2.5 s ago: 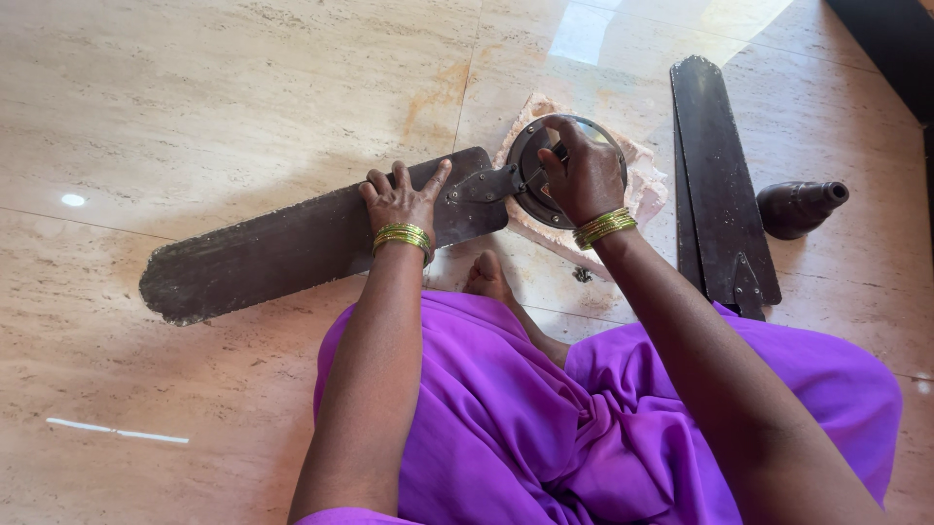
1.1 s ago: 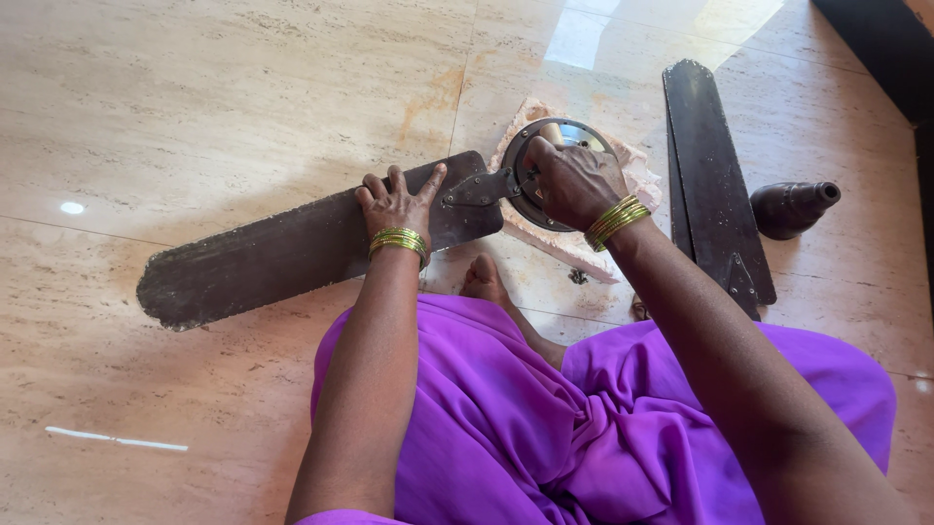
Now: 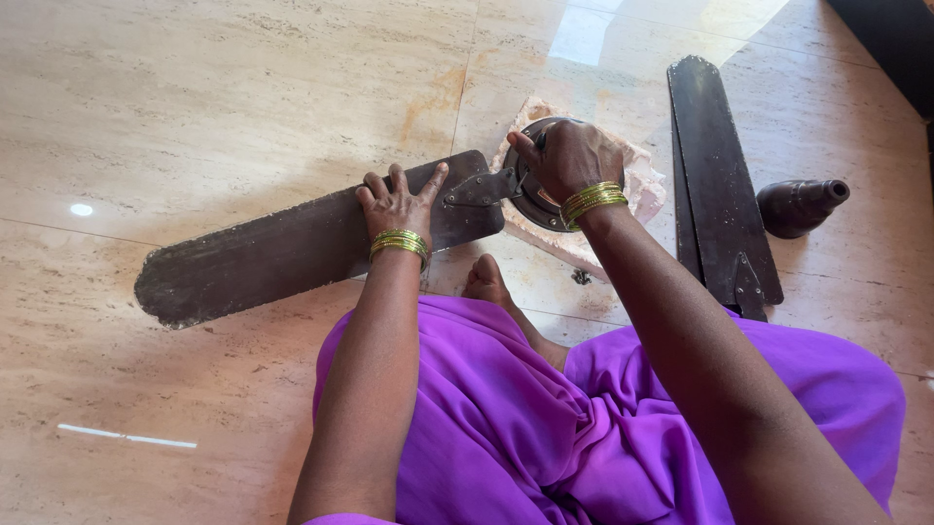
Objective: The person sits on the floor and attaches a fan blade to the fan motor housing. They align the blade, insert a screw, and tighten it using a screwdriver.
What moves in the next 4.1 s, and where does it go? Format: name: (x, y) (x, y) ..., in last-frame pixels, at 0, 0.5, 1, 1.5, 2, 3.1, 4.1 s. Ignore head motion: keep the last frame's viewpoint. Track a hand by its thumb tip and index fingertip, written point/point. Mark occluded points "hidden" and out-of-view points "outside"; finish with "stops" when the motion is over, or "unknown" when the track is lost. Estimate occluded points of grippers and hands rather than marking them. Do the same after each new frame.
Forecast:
screwdriver with dark handle: (531, 165) (535, 153) (550, 162) (548, 165) (547, 166) (533, 177) (549, 157)
right hand: (509, 139)/(550, 171) (503, 147)/(538, 169) (536, 155)/(539, 164) (537, 169)/(543, 154) (534, 172)/(539, 160) (535, 174)/(538, 159) (531, 154)/(562, 166)

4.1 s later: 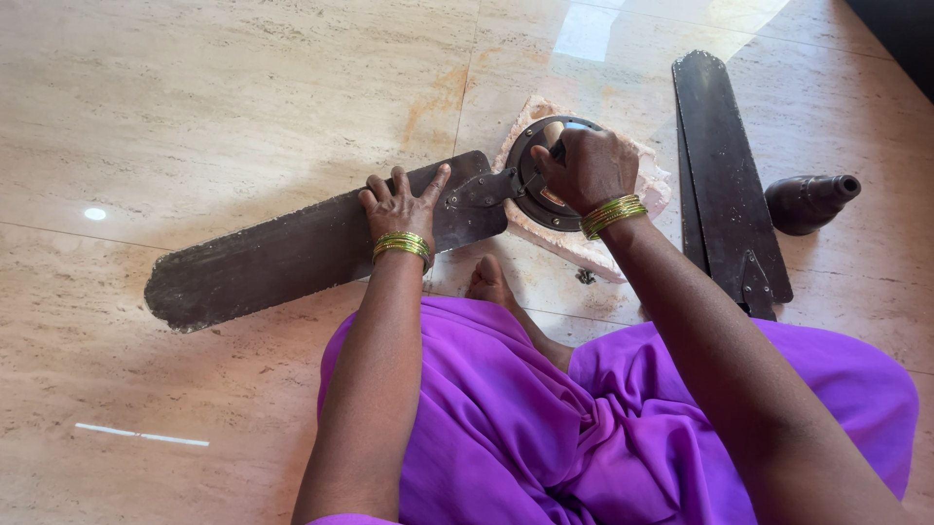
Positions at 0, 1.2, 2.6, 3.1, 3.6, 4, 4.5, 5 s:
screwdriver with dark handle: (552, 157) (535, 170) (529, 174) (531, 176) (530, 171) (543, 160) (544, 168) (538, 174)
right hand: (534, 155)/(565, 166) (547, 178)/(537, 156) (516, 158)/(546, 157) (550, 174)/(543, 157) (524, 167)/(540, 160) (526, 152)/(556, 163) (537, 153)/(544, 154) (547, 174)/(547, 165)

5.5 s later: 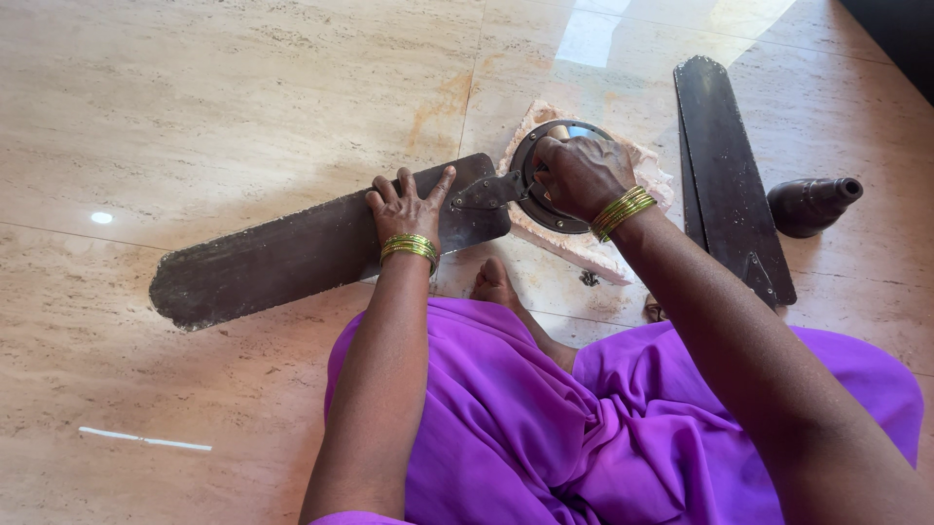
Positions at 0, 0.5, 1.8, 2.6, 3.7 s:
screwdriver with dark handle: (539, 175) (536, 178) (559, 157) (551, 163) (532, 167)
right hand: (541, 177)/(545, 171) (527, 169)/(552, 169) (557, 161)/(566, 151) (548, 172)/(554, 160) (545, 161)/(549, 165)

